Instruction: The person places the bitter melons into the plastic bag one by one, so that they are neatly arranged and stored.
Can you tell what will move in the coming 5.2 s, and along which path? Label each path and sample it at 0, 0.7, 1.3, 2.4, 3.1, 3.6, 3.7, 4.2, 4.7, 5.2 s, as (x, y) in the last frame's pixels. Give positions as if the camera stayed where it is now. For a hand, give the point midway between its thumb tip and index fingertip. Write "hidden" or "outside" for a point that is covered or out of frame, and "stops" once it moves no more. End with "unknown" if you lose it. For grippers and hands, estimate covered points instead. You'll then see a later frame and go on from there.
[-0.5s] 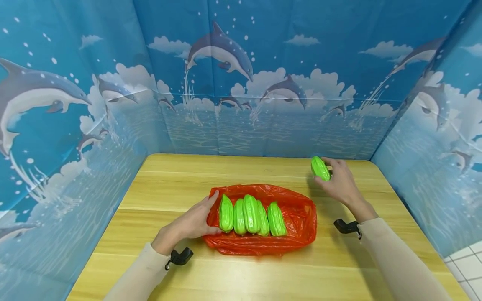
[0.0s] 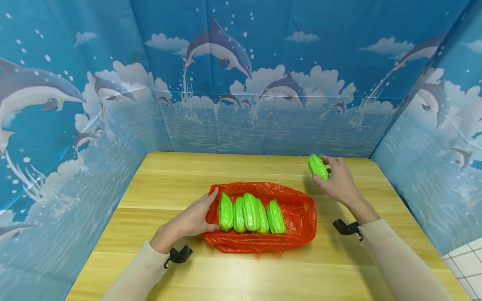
green bitter melon: (318, 167) (316, 168) (313, 167) (303, 176) (291, 188) (283, 195) (281, 197) (275, 208) (272, 211) (271, 214)
right hand: (324, 165) (322, 165) (319, 165) (309, 172) (296, 183) (289, 191) (287, 192) (280, 202) (276, 206) (276, 206)

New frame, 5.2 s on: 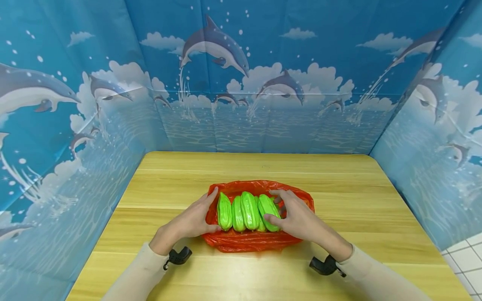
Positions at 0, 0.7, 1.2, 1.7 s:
right hand: (274, 205) (276, 206) (281, 200) (292, 192)

